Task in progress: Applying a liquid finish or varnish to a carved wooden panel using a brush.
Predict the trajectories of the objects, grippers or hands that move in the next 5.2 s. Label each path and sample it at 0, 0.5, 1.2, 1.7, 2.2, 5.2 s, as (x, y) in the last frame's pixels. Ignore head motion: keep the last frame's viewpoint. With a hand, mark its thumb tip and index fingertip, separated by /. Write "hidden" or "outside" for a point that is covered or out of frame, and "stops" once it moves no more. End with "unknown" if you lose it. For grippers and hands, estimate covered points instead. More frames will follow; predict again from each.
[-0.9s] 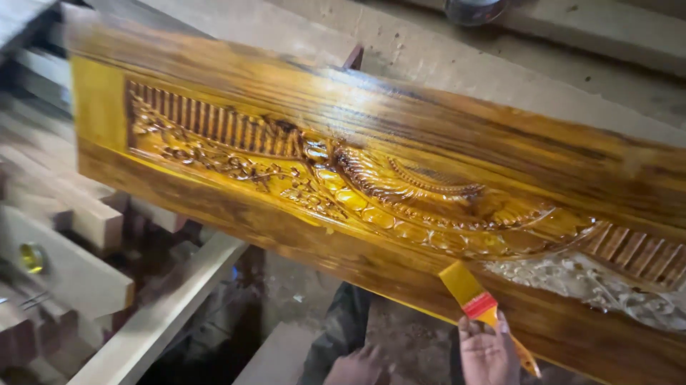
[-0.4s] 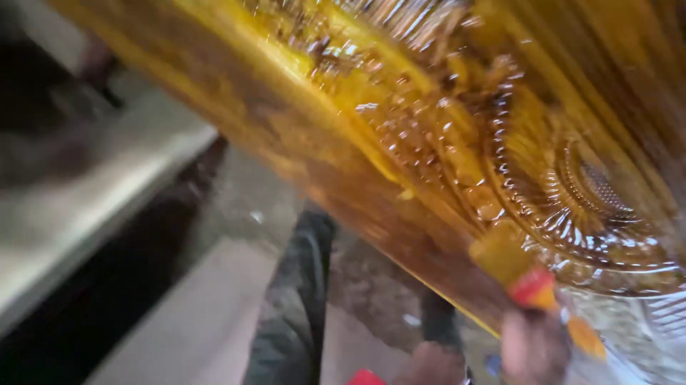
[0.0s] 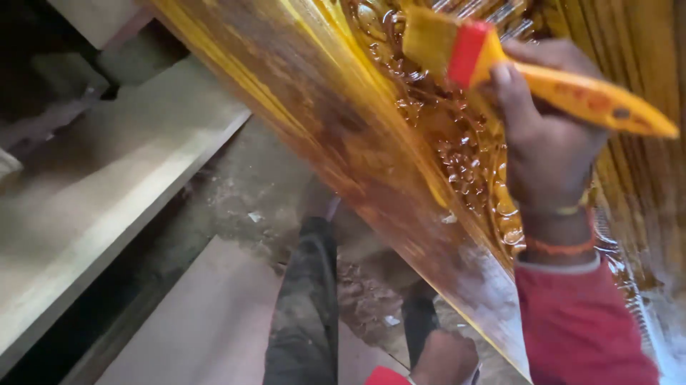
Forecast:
orange-handled paintbrush with red band: (504, 66) (458, 69) (466, 138) (500, 129) (524, 158) hidden
left hand: (466, 356)/(462, 353) (497, 375)/(490, 371) (497, 368)/(488, 368) (495, 368)/(490, 367) (499, 362)/(488, 362) (490, 362)/(487, 362)
right hand: (502, 67)/(511, 50) (453, 72)/(453, 66) (447, 142)/(455, 135) (487, 137)/(488, 123) (515, 170)/(521, 167) outside

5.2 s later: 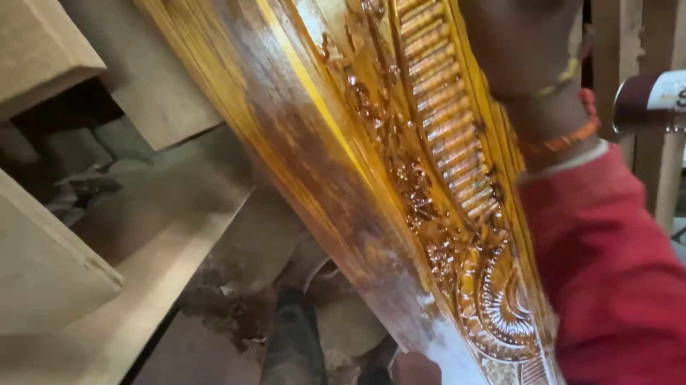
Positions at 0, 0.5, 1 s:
orange-handled paintbrush with red band: hidden (447, 58) (441, 232)
right hand: (428, 18)/(434, 25) (452, 44)/(459, 55) (435, 239)/(447, 242)

